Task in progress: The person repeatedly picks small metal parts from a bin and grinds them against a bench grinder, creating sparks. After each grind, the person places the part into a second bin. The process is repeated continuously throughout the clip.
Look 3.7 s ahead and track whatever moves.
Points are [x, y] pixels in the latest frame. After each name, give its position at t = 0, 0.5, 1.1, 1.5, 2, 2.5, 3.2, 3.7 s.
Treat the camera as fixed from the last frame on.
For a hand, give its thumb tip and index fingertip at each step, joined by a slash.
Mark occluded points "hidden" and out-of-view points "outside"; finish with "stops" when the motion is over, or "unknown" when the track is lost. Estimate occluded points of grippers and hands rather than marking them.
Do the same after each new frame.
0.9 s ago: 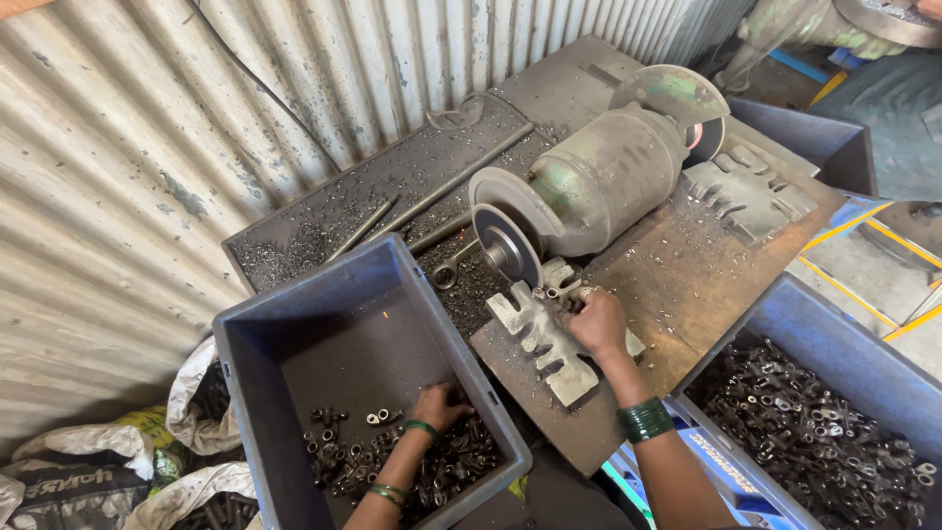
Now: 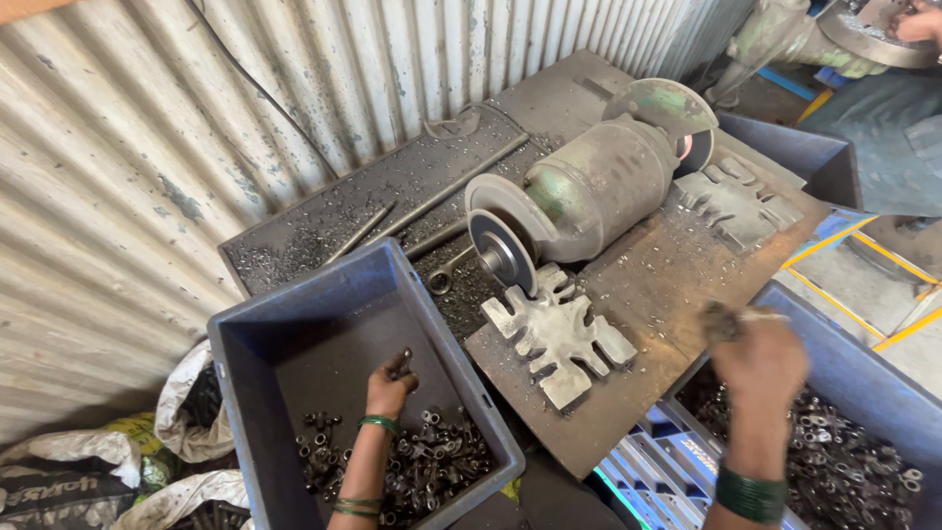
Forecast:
small dark metal part: [400, 362] [518, 386] [546, 307] [542, 301] [540, 305] [568, 305] [544, 302] [611, 325]
left hand: [423, 363]/[412, 335] [482, 400]/[504, 364] [443, 421]/[438, 380] [445, 444]/[433, 414] [451, 451]/[442, 409] [452, 443]/[442, 420] [449, 427]/[442, 413] [427, 396]/[419, 393]
right hand: [705, 315]/[729, 329] [509, 415]/[506, 388] [554, 323]/[564, 317] [554, 310]/[561, 302] [551, 313]/[560, 307] [571, 327]/[570, 311] [543, 315]/[559, 309] [611, 330]/[616, 318]

